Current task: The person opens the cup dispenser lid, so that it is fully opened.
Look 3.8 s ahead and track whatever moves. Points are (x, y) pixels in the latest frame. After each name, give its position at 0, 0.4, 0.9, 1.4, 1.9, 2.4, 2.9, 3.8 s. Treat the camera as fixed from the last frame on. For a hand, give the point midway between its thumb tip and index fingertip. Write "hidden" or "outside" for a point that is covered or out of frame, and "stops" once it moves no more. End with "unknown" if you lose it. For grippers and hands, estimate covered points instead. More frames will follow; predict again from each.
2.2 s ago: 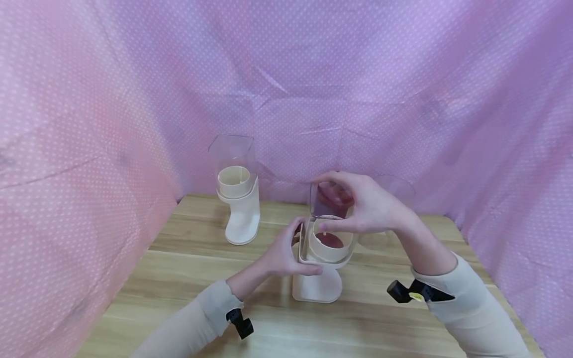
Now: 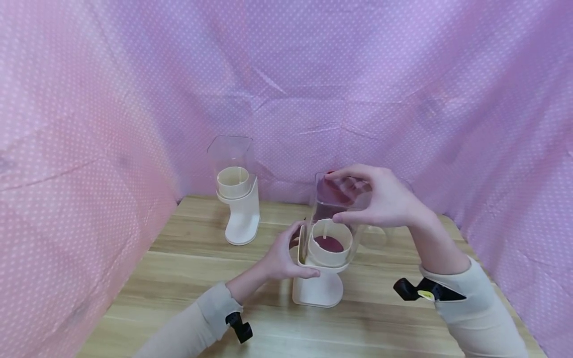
cream cup dispenser base: (322, 267) (322, 268) (319, 268) (318, 266) (315, 266) (310, 267) (306, 267) (298, 263)
clear plastic dispenser cover: (338, 211) (350, 208) (377, 200) (402, 200) (410, 201) (409, 201) (413, 202) (418, 206)
left hand: (316, 252) (315, 251) (312, 248) (324, 239) (323, 241) (326, 239) (319, 235) (309, 235)
right hand: (331, 199) (352, 186) (383, 180) (418, 172) (426, 177) (427, 174) (432, 174) (437, 183)

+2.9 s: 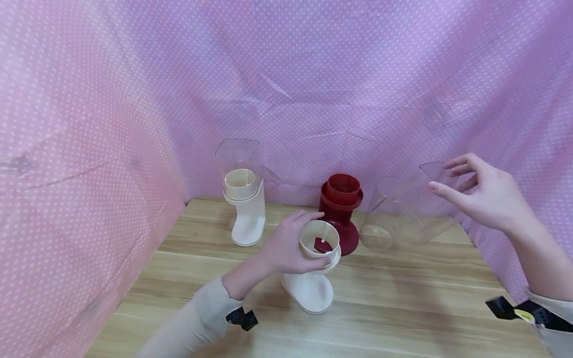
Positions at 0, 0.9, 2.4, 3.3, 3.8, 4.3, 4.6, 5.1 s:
cream cup dispenser base: (313, 271) (306, 266) (292, 237) (289, 214) (287, 209) stops
clear plastic dispenser cover: (421, 206) (426, 210) (455, 215) (431, 227) (424, 229) stops
left hand: (326, 239) (316, 238) (297, 207) (291, 184) (290, 180) (297, 181) (290, 167) (230, 144)
right hand: (439, 178) (444, 187) (478, 190) (443, 206) (433, 209) (444, 192) (412, 165) (285, 166)

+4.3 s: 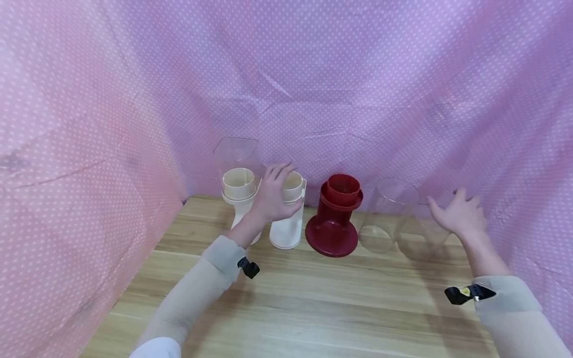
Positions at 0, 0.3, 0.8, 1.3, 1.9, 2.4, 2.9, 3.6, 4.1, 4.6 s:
cream cup dispenser base: (243, 206) (243, 206) (243, 206) (247, 209) (249, 225) (300, 241) (333, 266) (332, 274) stops
clear plastic dispenser cover: (237, 166) (237, 166) (237, 166) (240, 167) (238, 167) (301, 179) (343, 213) (344, 227) (344, 226) (339, 223)
left hand: (297, 182) (291, 168) (228, 145) (224, 162) (221, 162) (276, 176) (321, 214) (325, 230) (318, 220) (313, 226)
right hand: (446, 194) (414, 167) (285, 167) (247, 174) (254, 172) (324, 191) (365, 227) (363, 240) (367, 229) (361, 225)

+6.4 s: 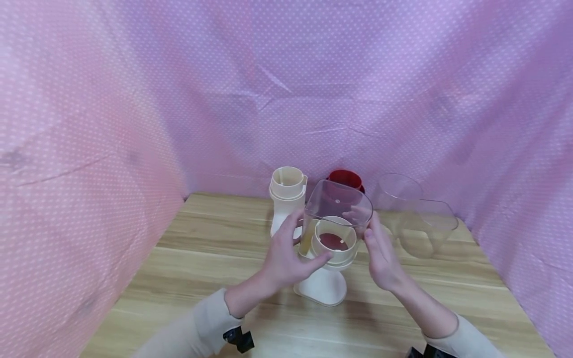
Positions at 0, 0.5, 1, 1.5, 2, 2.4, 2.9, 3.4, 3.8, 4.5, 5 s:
clear plastic dispenser cover: (337, 218) (338, 220) (338, 222) (337, 222) (337, 218) (338, 216) (338, 215) (338, 216) (341, 218) (342, 212) (387, 172)
left hand: (322, 232) (322, 235) (320, 239) (321, 252) (320, 248) (320, 245) (320, 245) (320, 248) stops
right hand: (358, 219) (368, 228) (364, 219) (322, 195) (316, 210) (320, 208) (320, 205) (322, 205) (326, 209) (328, 200) (399, 131)

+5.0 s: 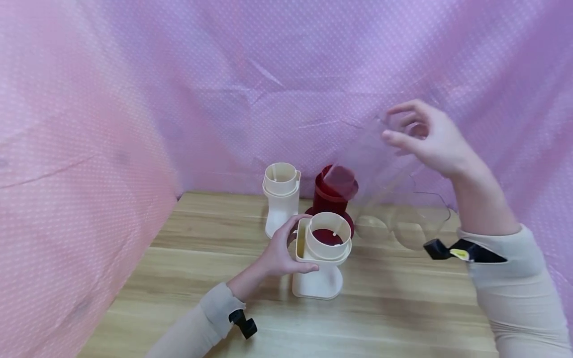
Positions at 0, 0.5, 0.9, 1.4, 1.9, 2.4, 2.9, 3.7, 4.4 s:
cream cup dispenser base: (321, 259) (321, 259) (320, 259) (313, 265) (314, 267) (311, 268) (311, 267) (303, 271) (264, 245)
clear plastic dispenser cover: (376, 164) (463, 163) (477, 176) (479, 195) (469, 205) (455, 219) (452, 223) stops
left hand: (313, 244) (319, 232) (335, 231) (325, 236) (327, 238) (322, 239) (323, 240) (309, 244) (262, 212)
right hand: (387, 124) (484, 119) (496, 140) (492, 162) (483, 176) (466, 193) (461, 198) (467, 202) (465, 203)

